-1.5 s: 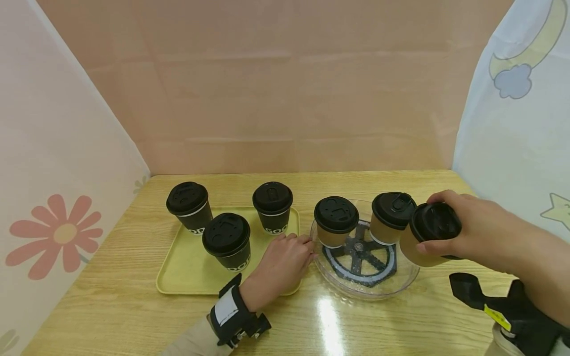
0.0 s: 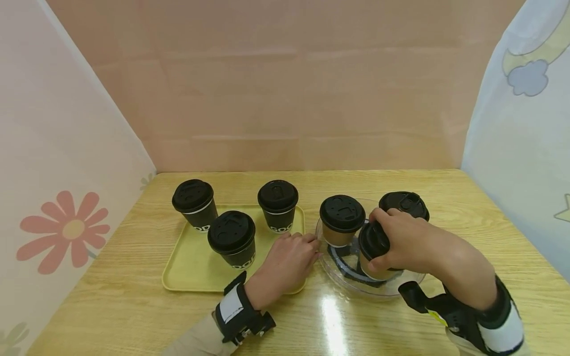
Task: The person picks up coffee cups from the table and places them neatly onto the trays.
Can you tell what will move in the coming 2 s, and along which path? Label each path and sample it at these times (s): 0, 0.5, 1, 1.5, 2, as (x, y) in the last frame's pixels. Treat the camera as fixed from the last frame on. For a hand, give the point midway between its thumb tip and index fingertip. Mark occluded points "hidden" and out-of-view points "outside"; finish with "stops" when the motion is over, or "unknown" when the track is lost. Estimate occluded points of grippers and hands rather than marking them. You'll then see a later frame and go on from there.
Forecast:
left hand: (323, 255) (324, 255) (324, 253) (329, 252) (314, 224)
right hand: (375, 247) (373, 254) (372, 253) (374, 236) (391, 192)

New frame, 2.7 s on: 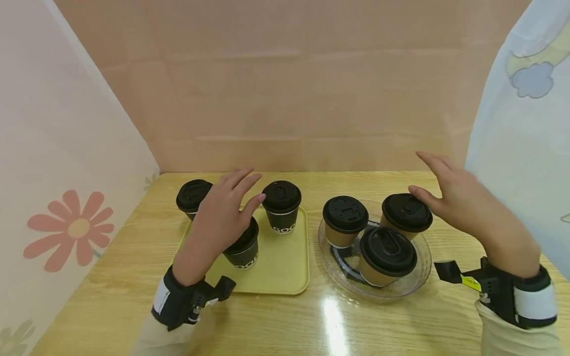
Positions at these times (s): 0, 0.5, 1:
left hand: (266, 188) (229, 173) (203, 169)
right hand: (422, 171) (449, 156) (457, 157)

